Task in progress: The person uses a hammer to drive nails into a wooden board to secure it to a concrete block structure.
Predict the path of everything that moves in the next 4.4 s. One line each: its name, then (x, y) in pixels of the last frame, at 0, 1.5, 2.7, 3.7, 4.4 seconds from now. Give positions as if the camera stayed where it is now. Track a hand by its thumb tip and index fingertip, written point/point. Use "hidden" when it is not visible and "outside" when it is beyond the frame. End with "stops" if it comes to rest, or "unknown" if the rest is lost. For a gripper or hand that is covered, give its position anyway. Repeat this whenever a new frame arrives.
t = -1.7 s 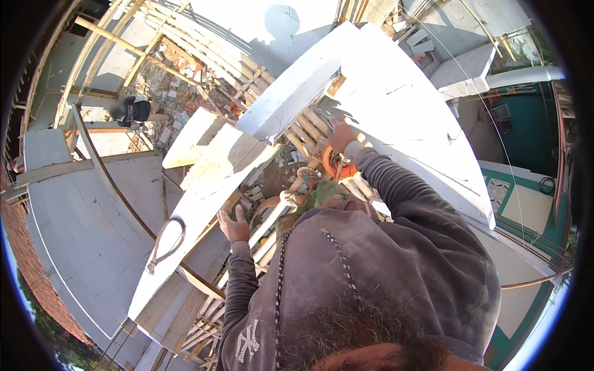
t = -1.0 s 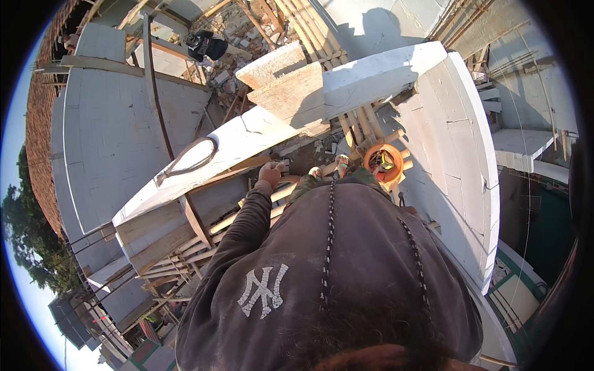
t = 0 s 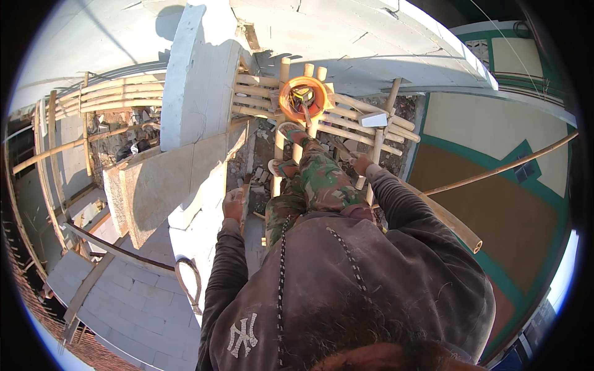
short cement-stained wooden board: (328, 96) (302, 93) (296, 111) (244, 92) (216, 34)
orange tool bucket: (303, 99) (342, 104) (347, 107) stops
left hand: (242, 190)/(242, 190) (280, 105)/(273, 106) (269, 157)/(266, 152) (252, 108)/(258, 98) (227, 74)/(228, 61)
right hand: (351, 166)/(350, 161) (370, 115)/(370, 124) (332, 131)/(331, 136) (335, 148)/(344, 117) (270, 19)/(260, 24)

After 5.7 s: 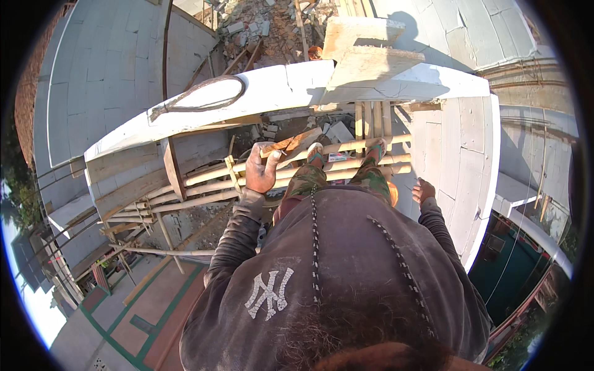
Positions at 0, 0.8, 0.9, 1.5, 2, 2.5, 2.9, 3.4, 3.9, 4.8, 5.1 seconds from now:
short cement-stained wooden board: (291, 144) (348, 144) (343, 141) (344, 140) (348, 143) (369, 145) (429, 146) (445, 153) (444, 157) (443, 161) (434, 163)
claw hammer: (376, 190) (376, 190) (376, 190) (373, 194) (386, 202) (400, 200) (465, 205) (506, 201) (508, 277) (492, 216) (479, 199)
left hand: (278, 151)/(274, 147) (348, 131)/(341, 127) (347, 132)/(339, 129) (347, 133)/(340, 132) (350, 137)/(344, 135) (374, 132)/(369, 130) (457, 113)/(450, 109) (480, 120)/(469, 113) (482, 125)/(471, 117) (485, 128)/(475, 122) (479, 130)/(469, 124)
right hand: (418, 178)/(414, 181) (338, 219)/(340, 217) (352, 199)/(353, 198) (364, 204)/(366, 203) (371, 206)/(372, 207) (383, 205)/(381, 202) (431, 214)/(427, 211) (469, 217)/(461, 215) (475, 239)/(462, 241) (453, 215)/(448, 215) (447, 208)/(444, 210)

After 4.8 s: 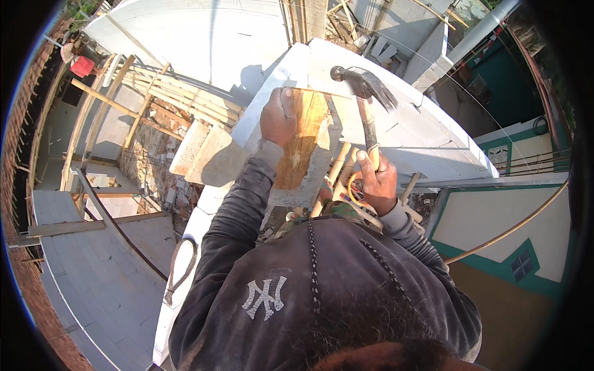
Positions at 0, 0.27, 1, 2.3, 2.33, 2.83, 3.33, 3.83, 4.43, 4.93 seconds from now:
short cement-stained wooden board: (307, 144) (307, 151) (315, 139) (297, 95) (291, 88) (261, 45) (266, 40) (270, 44) (331, 59) (347, 144)
claw hammer: (368, 117) (345, 125) (383, 138) (330, 65) (326, 62) (312, 53) (288, 54) (291, 52) (353, 79) (357, 154)
left hand: (291, 90)/(291, 94) (294, 96)/(293, 99) (289, 104)/(293, 107) (286, 73)/(278, 65) (279, 63)/(272, 55) (246, 29)/(237, 24) (252, 44)/(260, 19) (256, 48)/(265, 27) (322, 67)/(330, 60) (341, 152)/(347, 144)
right hand: (357, 157)/(360, 159) (352, 159)/(356, 160) (366, 161)/(366, 157) (325, 100)/(323, 103) (327, 98)/(324, 101) (333, 77)/(327, 72) (307, 68)/(311, 73) (309, 68)/(313, 74) (370, 100)/(368, 106) (358, 167)/(358, 168)

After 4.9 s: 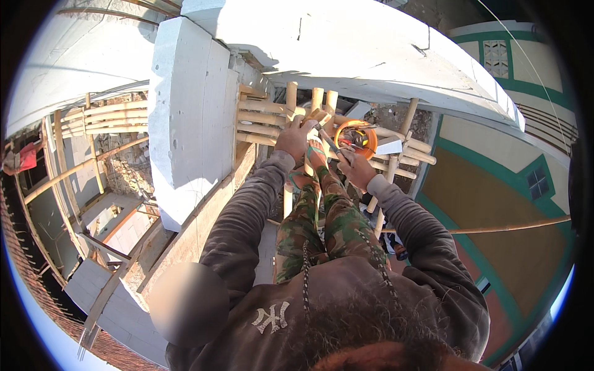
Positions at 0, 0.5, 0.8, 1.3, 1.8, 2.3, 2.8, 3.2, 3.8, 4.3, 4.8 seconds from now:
short cement-stained wooden board: (314, 121) (317, 108) (317, 104) (310, 102) (318, 120) (318, 169) (335, 130) (298, 160) (57, 192) (68, 117) (135, 93)
claw hammer: (332, 145) (329, 129) (330, 124) (324, 127) (357, 145) (423, 101) outside outside (380, 41) (347, 48) (324, 11)
left hand: (310, 136)/(314, 121) (309, 117)/(316, 111) (307, 110)/(313, 105) (303, 111)/(307, 108) (312, 126)/(309, 124) (233, 187)/(238, 184) (222, 164)/(222, 156) (265, 150)/(239, 126) (42, 229)/(51, 215) (60, 137)/(64, 138) (132, 105)/(137, 111)
right hand: (339, 158)/(339, 155) (339, 146)/(344, 145) (339, 140)/(346, 142) (331, 140)/(336, 144) (356, 168)/(360, 174) (406, 151)/(400, 128) (421, 119)/(412, 70) (394, 128)/(372, 55) (403, 93)/(404, 82) (369, 89)/(374, 82) (339, 39)/(352, 39)

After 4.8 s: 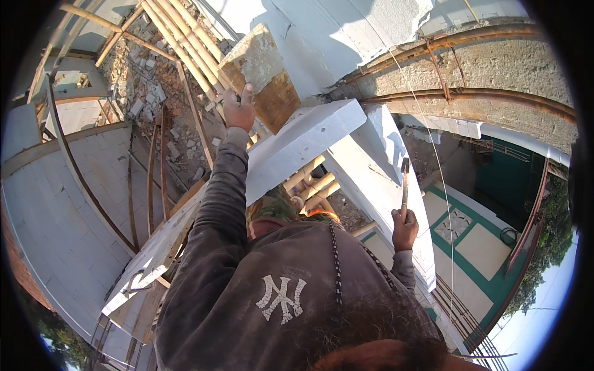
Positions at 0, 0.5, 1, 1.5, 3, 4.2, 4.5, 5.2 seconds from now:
short cement-stained wooden board: (260, 79) (268, 76) (290, 80) (302, 66) (319, 83) (330, 84) (335, 86) (327, 81)
claw hammer: (405, 189) (408, 181) (389, 171) (272, 53) (301, 75) (345, 79) (318, 54) (310, 73)
left hand: (250, 86)/(243, 91) (262, 90)/(259, 92) (291, 107)/(283, 99) (309, 112)/(299, 95) (311, 87)/(313, 87) (320, 84)/(320, 87) (321, 82)/(324, 84) (314, 80)/(319, 84)
right hand: (395, 211)/(398, 214) (398, 202)/(403, 209) (379, 198)/(385, 205) (293, 76)/(306, 57) (326, 80)/(327, 71) (360, 113)/(362, 104) (338, 86)/(340, 72) (336, 95)/(337, 78)

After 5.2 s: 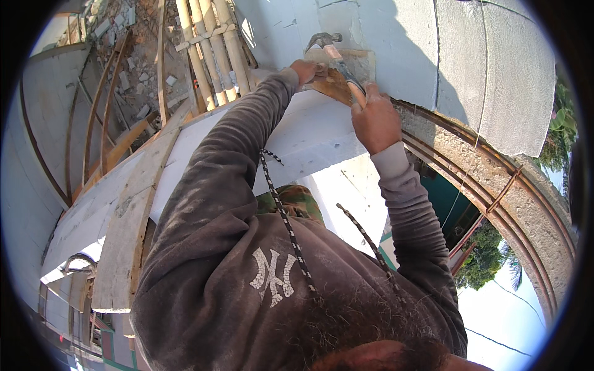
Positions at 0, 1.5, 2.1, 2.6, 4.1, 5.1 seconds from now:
short cement-stained wooden board: (345, 76) (400, 229) (336, 232) (298, 224) (277, 233) (246, 171)
claw hammer: (340, 65) (456, 293) (388, 261) (340, 236) (332, 238) (263, 207)
left hand: (324, 64)/(326, 69) (307, 112)/(328, 105) (286, 232)/(286, 211) (259, 227)/(261, 211) (243, 240)/(245, 229) (227, 179)/(224, 180)
right hand: (359, 106)/(368, 87) (418, 295)/(425, 293) (362, 272)/(365, 269) (327, 253)/(330, 249) (321, 257)/(323, 254) (255, 216)/(252, 217)

